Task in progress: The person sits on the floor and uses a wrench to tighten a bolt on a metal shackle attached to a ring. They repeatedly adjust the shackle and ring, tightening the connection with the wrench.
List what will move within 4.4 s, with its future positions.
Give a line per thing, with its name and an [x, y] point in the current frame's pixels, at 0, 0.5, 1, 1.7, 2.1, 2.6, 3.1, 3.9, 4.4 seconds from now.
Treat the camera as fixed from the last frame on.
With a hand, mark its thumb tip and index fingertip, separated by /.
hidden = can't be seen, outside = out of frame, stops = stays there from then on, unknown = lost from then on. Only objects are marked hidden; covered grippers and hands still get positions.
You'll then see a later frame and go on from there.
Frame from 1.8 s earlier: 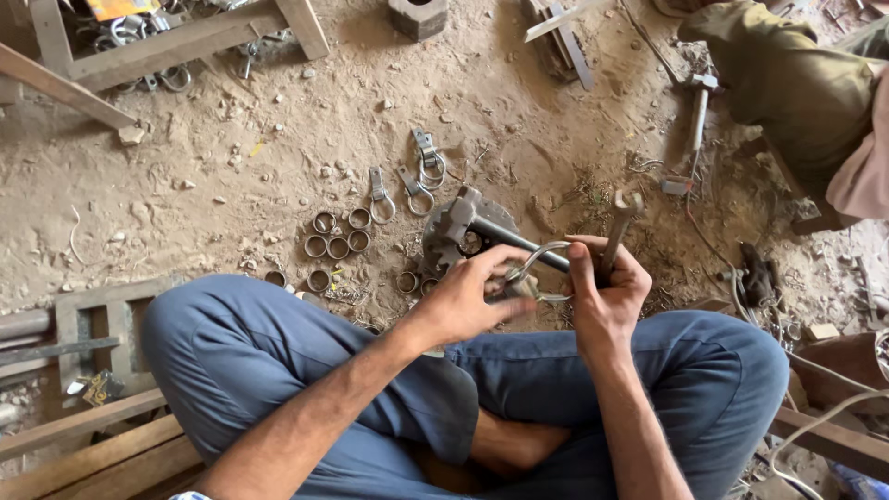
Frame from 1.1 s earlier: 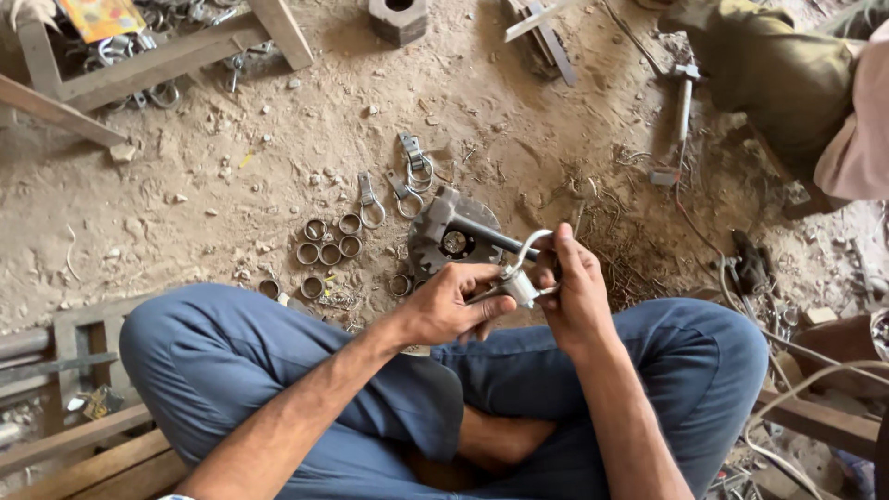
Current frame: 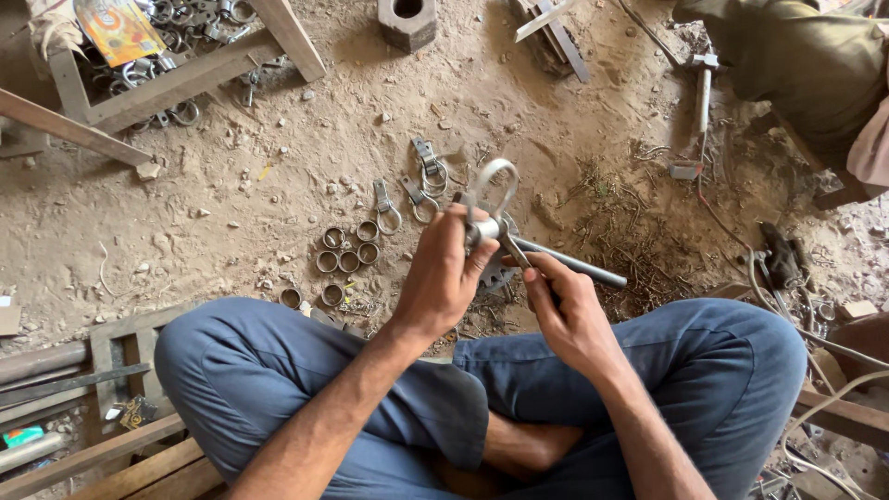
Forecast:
silver ring shackle with bolted flat bracket: [483, 222] [492, 232] [472, 229] [460, 232] [458, 243] [458, 247] [405, 209] [420, 232] [434, 225]
small steel open-ended wrench: [528, 268] [521, 271] [499, 274] [465, 273] [462, 270] [456, 281] [498, 257] [481, 267] [489, 271]
left hand: [500, 242]/[485, 220] [507, 252]/[491, 224] [490, 241]/[457, 208] [464, 226]/[443, 224] [455, 223]/[455, 229] [451, 222]/[467, 244] [395, 194]/[399, 196] [419, 205]/[421, 221] [428, 220]/[430, 214]
right hand: [524, 271]/[513, 259] [523, 276]/[516, 255] [517, 284]/[515, 252] [511, 293]/[505, 255] [508, 292]/[498, 248] [529, 286]/[497, 243] [536, 259]/[528, 241] [494, 289]/[480, 257] [500, 287]/[486, 260]

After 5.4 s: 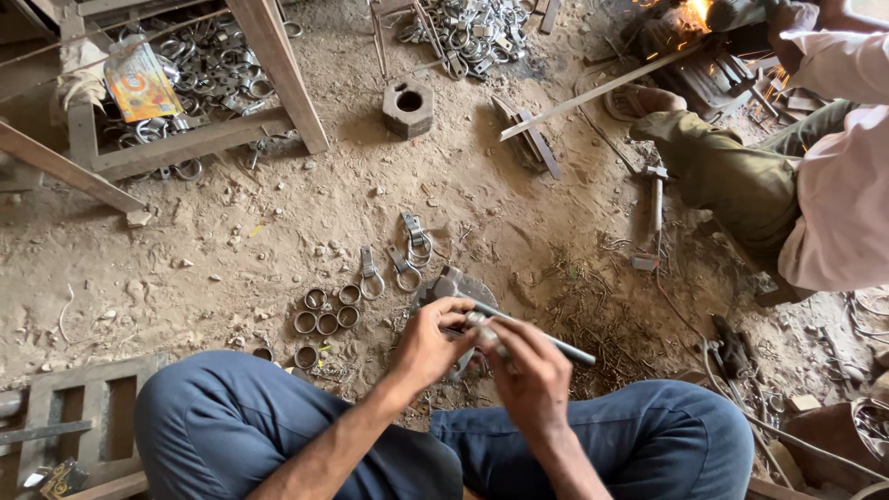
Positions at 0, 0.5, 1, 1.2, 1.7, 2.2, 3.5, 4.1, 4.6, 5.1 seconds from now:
silver ring shackle with bolted flat bracket: [479, 328] [525, 354] [529, 352] [525, 341] [503, 338] [518, 359] [494, 305] [494, 308] [471, 328] [467, 327]
left hand: [478, 334]/[478, 312] [504, 373]/[528, 342] [513, 356]/[516, 333] [513, 359]/[505, 332] [500, 352]/[505, 341] [516, 393]/[524, 370] [481, 308]/[482, 305] [482, 308]/[486, 308] [461, 290]/[459, 330] [458, 286]/[457, 331]
right hand: [487, 340]/[489, 320] [562, 302]/[537, 318] [558, 304]/[538, 319] [546, 307]/[547, 316] [504, 332]/[512, 325] [539, 309]/[525, 334] [495, 333]/[494, 319] [495, 343]/[499, 325] [471, 361]/[478, 345] [469, 363]/[473, 347]

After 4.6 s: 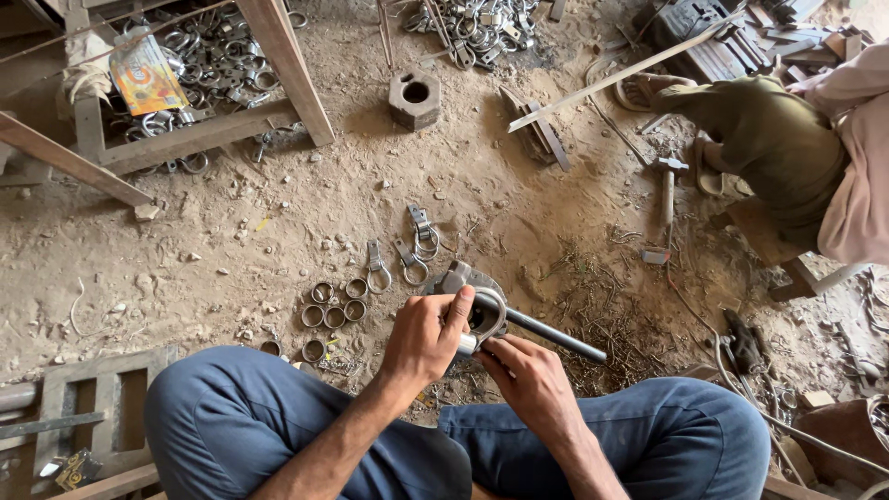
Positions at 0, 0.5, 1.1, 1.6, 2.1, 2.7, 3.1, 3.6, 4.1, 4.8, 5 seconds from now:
silver ring shackle with bolted flat bracket: [476, 328] [473, 327] [410, 292] [421, 298] [415, 297] [419, 306] [411, 309] [412, 327] [412, 313] [419, 310] [424, 309]
small steel open-ended wrench: hidden hidden [458, 336] [465, 340] [462, 336] [443, 346] [485, 326] [492, 342] [491, 337] [481, 334] [458, 348]
left hand: [466, 290]/[464, 330] [463, 286]/[463, 331] [376, 263]/[389, 273] [383, 262]/[398, 272] [369, 255]/[389, 268] [380, 272]/[393, 275] [366, 272]/[382, 279] [390, 272]/[406, 290] [372, 271]/[391, 282] [374, 266]/[397, 285] [383, 261]/[406, 288]
right hand: [478, 361]/[484, 345] [475, 363]/[479, 347] [480, 349]/[480, 330] [492, 349]/[491, 323] [493, 342]/[488, 342] [476, 363]/[473, 358] [475, 357]/[469, 348] [476, 359]/[463, 347] stops

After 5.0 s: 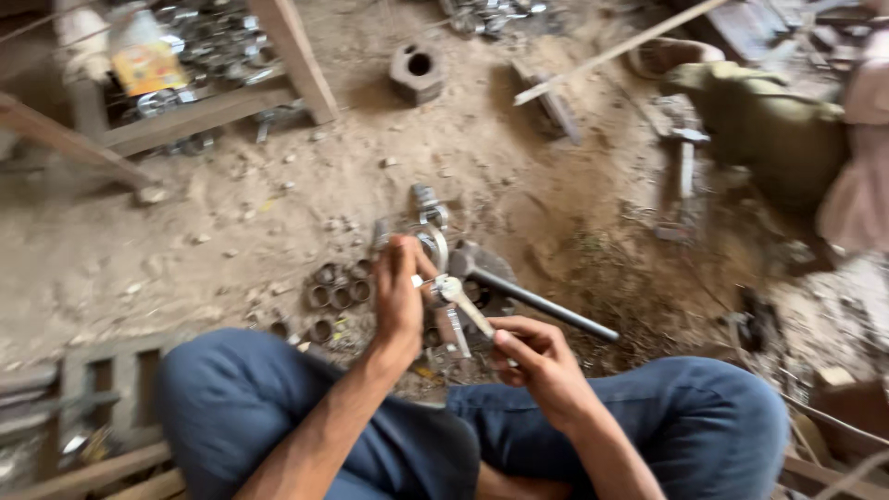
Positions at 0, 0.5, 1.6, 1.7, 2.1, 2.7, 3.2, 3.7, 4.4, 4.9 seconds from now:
silver ring shackle with bolted flat bracket: [439, 286] [442, 288] [444, 295] [444, 295] [455, 320] [434, 291] [437, 299] [439, 302] [445, 270] [438, 242]
small steel open-ended wrench: [478, 319] [482, 322] [492, 320] [495, 318] [511, 323] [476, 327] [475, 336] [480, 328] [528, 299] [514, 315]
left hand: [396, 238]/[421, 265] [405, 235]/[427, 264] [417, 236]/[432, 272] [413, 235]/[430, 272] [454, 252]/[463, 283] [386, 253]/[412, 277] [410, 237]/[424, 272] [426, 234]/[436, 274] [427, 237]/[438, 253] [451, 243]/[437, 236]
right hand: [499, 336]/[482, 329] [502, 338]/[481, 325] [509, 326]/[494, 321] [510, 322]/[494, 320] [530, 315]/[520, 323] [495, 337]/[483, 334] [492, 345]/[491, 350] [499, 339]/[496, 340] [540, 304]/[534, 313] [525, 317]/[526, 321]

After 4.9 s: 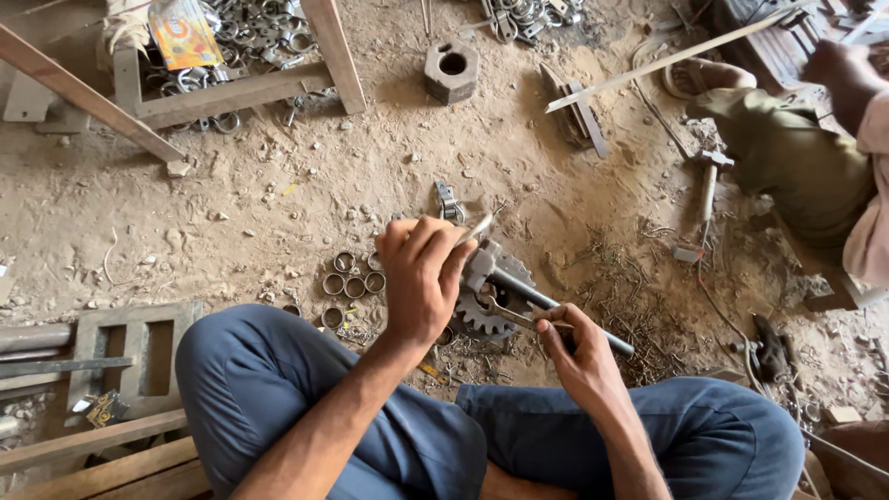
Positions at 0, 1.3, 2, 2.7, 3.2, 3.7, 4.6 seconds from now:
silver ring shackle with bolted flat bracket: [465, 239] [439, 232] [441, 233] [449, 269] [461, 270] [455, 268] [490, 295]
small steel open-ended wrench: [528, 319] [527, 323] [526, 322] [516, 322] [510, 321] [510, 317] hidden
left hand: [478, 241]/[464, 233] [422, 212]/[429, 228] [435, 224]/[447, 241] [418, 237]/[424, 246] [462, 256]/[445, 247] [453, 252]/[445, 243] [485, 281]/[477, 286]
right hand: [540, 322]/[539, 327] [536, 322]/[538, 327] [538, 321]/[537, 326] [529, 322]/[532, 322] [514, 330]/[530, 320] [523, 333]/[548, 307] [505, 322]/[509, 313]

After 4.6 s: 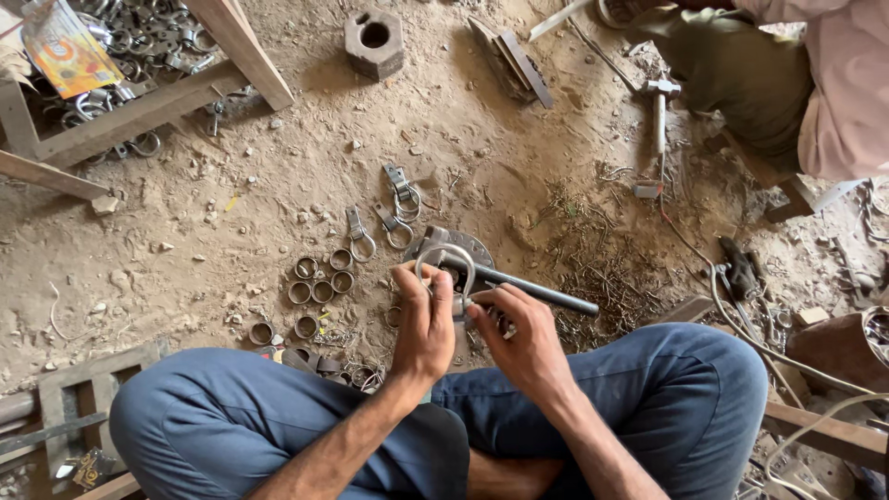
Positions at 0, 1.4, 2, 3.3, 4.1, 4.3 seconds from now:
silver ring shackle with bolted flat bracket: [450, 286] [453, 306] [395, 288] [420, 271] [417, 276] [424, 275]
left hand: [441, 273]/[436, 278] [470, 299]/[442, 277] [409, 255]/[389, 272] [383, 240]/[403, 245] [379, 230]/[420, 261] [400, 230]/[427, 263]
right hand: [469, 312]/[473, 301] [464, 329]/[461, 323] [470, 330]/[452, 292] [461, 316]/[451, 293] [456, 324]/[444, 301] [470, 321]/[452, 302]

